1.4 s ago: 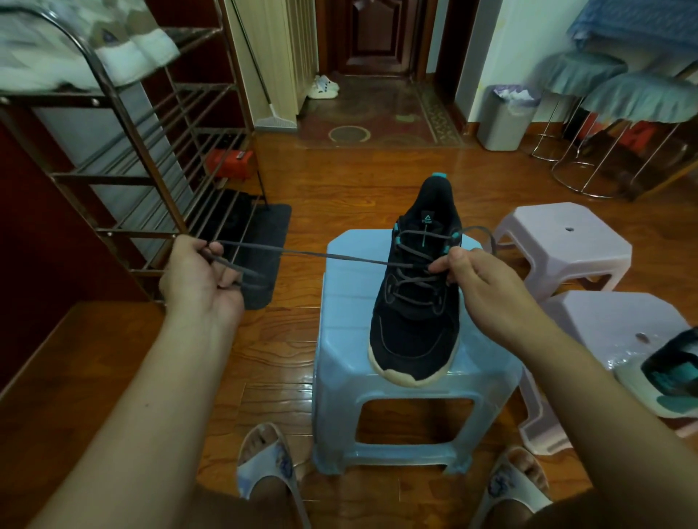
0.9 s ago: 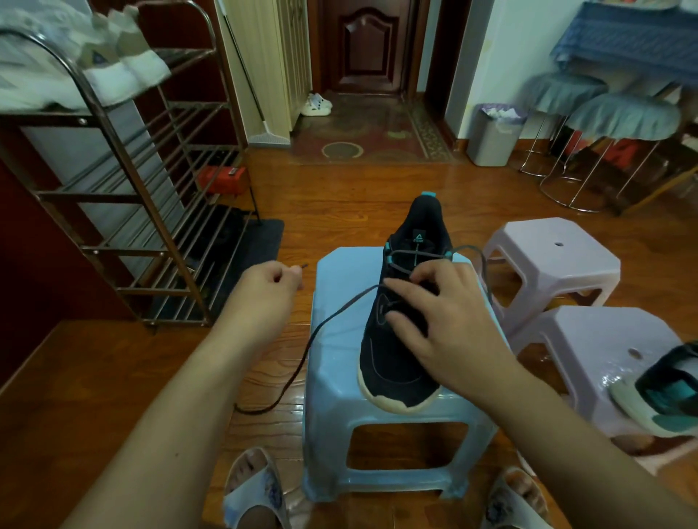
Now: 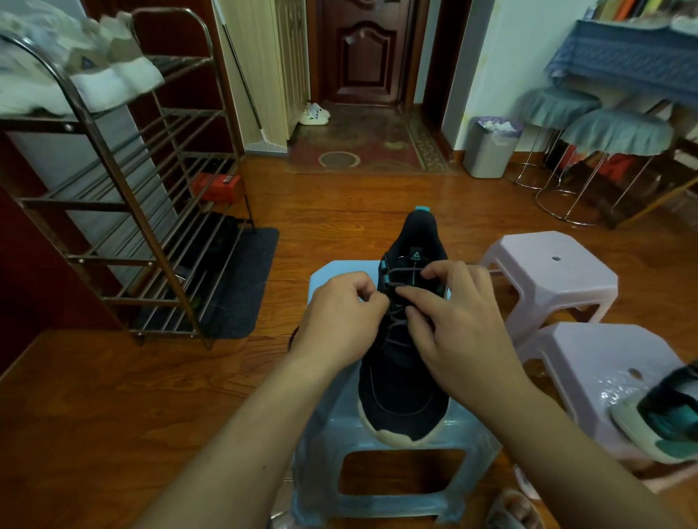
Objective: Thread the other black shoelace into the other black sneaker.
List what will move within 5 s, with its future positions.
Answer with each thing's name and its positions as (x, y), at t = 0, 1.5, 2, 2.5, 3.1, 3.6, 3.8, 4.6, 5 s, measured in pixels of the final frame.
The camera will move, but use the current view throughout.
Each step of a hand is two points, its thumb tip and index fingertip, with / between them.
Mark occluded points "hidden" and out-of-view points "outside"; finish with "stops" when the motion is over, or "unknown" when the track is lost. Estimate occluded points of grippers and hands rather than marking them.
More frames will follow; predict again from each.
black shoelace: (393, 300) (387, 303) (398, 294) (431, 303) (430, 302) (431, 306) (414, 304) (426, 303) (424, 303)
left hand: (377, 293)/(376, 309) (378, 299)/(379, 307) (368, 298)/(398, 279) (404, 328)/(400, 283) (405, 331)/(399, 285) (402, 327)/(401, 284) (400, 321)/(401, 284) (400, 303)/(390, 269) (406, 304)/(388, 247)
right hand: (416, 305)/(409, 283) (393, 297)/(390, 282) (414, 290)/(408, 293) (572, 291)/(565, 286) (500, 304)/(506, 318) (482, 294)/(481, 295) (425, 305)/(441, 316) (460, 300)/(459, 300) (453, 297)/(449, 307)

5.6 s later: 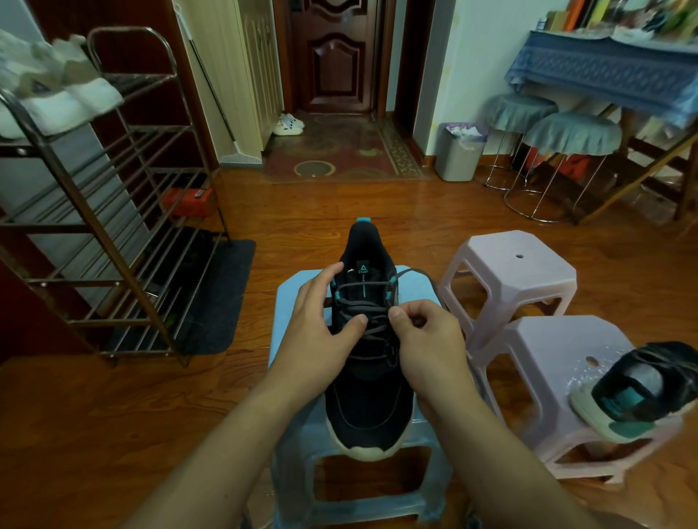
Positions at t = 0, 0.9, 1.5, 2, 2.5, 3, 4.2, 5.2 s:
black sneaker with teal heel tab: (369, 344) (369, 353) (366, 352) (364, 348) (363, 349) (358, 350) (358, 351) (351, 348)
black shoelace: (373, 308) (363, 300) (377, 307) (326, 290) (335, 290) (342, 295) (350, 298) (343, 296)
left hand: (363, 312)/(342, 258) (369, 315)/(347, 258) (353, 282)/(373, 284) (80, 302)/(104, 287) (242, 279)/(265, 285) (317, 286)/(322, 314) (325, 292)/(322, 326) (337, 273)/(320, 305)
right hand: (395, 306)/(389, 312) (386, 283)/(395, 293) (387, 261)/(368, 250) (400, 270)/(381, 264) (399, 272)/(379, 266) (362, 302)/(356, 280) (362, 308)/(358, 282) (359, 312)/(355, 282)

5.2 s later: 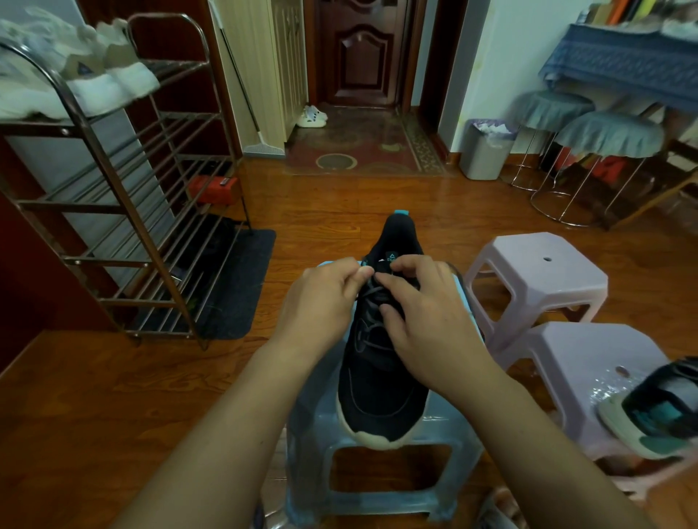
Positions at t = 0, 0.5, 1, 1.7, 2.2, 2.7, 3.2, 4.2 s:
black shoelace: (371, 288) (371, 289) (363, 281) (377, 292) (382, 302) (383, 294) (384, 288) (383, 300)
left hand: (367, 264)/(349, 295) (363, 249)/(367, 255) (174, 221)/(183, 211) (272, 270)/(285, 268) (345, 257)/(358, 261) (362, 280)/(372, 266) (367, 286)/(376, 268) (351, 299)/(371, 293)
right hand: (388, 305)/(385, 274) (387, 307)/(385, 275) (396, 306)/(392, 273) (432, 284)/(429, 273) (424, 264)/(416, 268) (405, 280)/(405, 268) (401, 289)/(393, 276) (409, 309)/(397, 313)

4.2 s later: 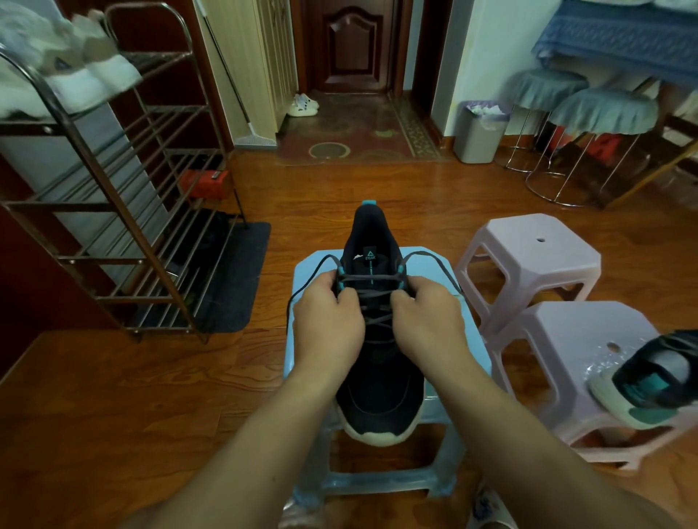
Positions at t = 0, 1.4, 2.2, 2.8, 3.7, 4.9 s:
black shoelace: (372, 286) (372, 286) (372, 286) (385, 272) (376, 251) (385, 261)
left hand: (341, 286)/(360, 280) (372, 315)/(375, 289) (323, 259)/(340, 257) (383, 236)/(398, 231) (371, 251)/(373, 246) (348, 219)/(370, 231)
right hand: (398, 293)/(387, 298) (384, 314)/(382, 299) (416, 249)/(403, 254) (392, 217)/(379, 229) (383, 201)/(362, 226) (506, 233)/(492, 226)

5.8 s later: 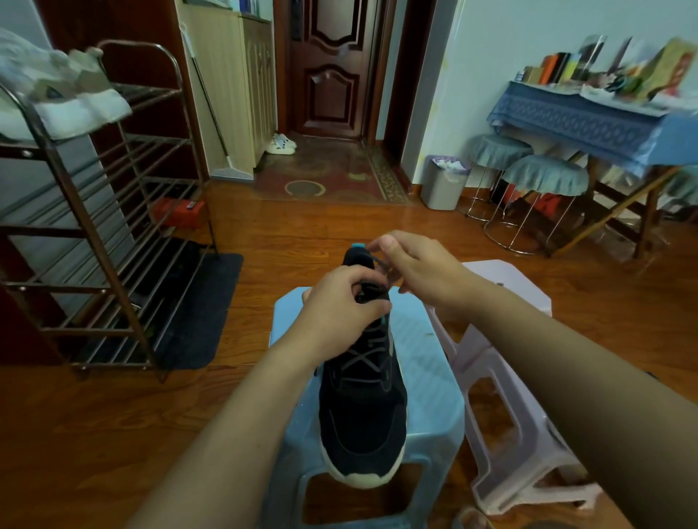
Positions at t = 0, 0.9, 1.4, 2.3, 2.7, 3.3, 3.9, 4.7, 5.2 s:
black sneaker with teal heel tab: (363, 373) (363, 373) (363, 373) (363, 373) (363, 373) (363, 373) (363, 373) (358, 324) (410, 336)
black shoelace: (373, 294) (371, 297) (362, 308) (358, 297) (368, 296) (358, 305) (352, 293) (360, 295) (421, 283)
black sneaker with teal heel tab: (563, 439) (563, 439) (563, 439) (563, 439) (563, 439) (563, 439) (563, 439) (563, 439) (686, 433)
left hand: (390, 300)/(389, 282) (374, 261)/(372, 289) (360, 302)/(363, 294) (299, 263)/(322, 266) (367, 261)/(356, 256) (354, 297)/(357, 286) (337, 287)/(305, 324) (326, 314)/(320, 277) (420, 380)/(396, 335)
right hand: (382, 236)/(375, 256) (386, 270)/(376, 265) (360, 291)/(354, 289) (392, 243)/(401, 246) (373, 228)/(382, 225) (362, 291)/(353, 291) (398, 268)/(397, 268) (420, 350)/(410, 324) (600, 431)/(617, 404)

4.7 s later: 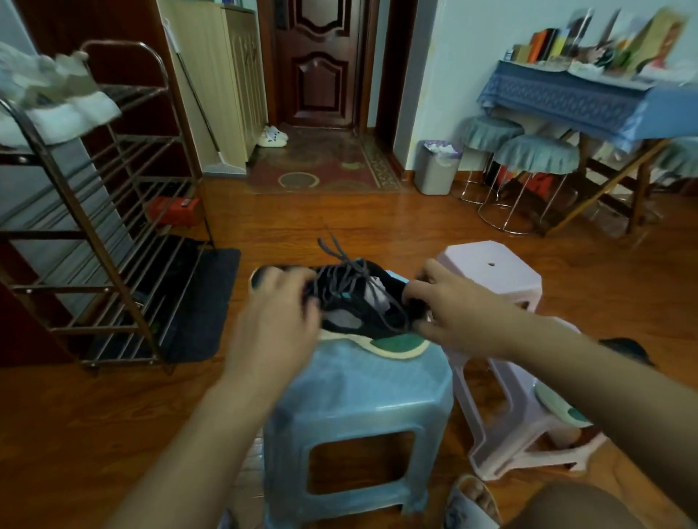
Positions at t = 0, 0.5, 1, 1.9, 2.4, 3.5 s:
black sneaker with teal heel tab: (349, 305) (404, 317) (406, 306) outside outside (57, 41)
black shoelace: (349, 278) (406, 264) (399, 259) outside outside (50, 30)
black sneaker with teal heel tab: (589, 384) (641, 385) (550, 316) outside outside (58, 0)
left hand: (317, 297)/(310, 263) (408, 354)/(385, 314) (399, 335)/(397, 312) outside (118, 10)/(110, 18) (27, 30)/(36, 45)
right hand: (407, 327)/(398, 303) (582, 395)/(599, 370) (532, 321)/(533, 313) outside outside (137, 53)/(128, 51)

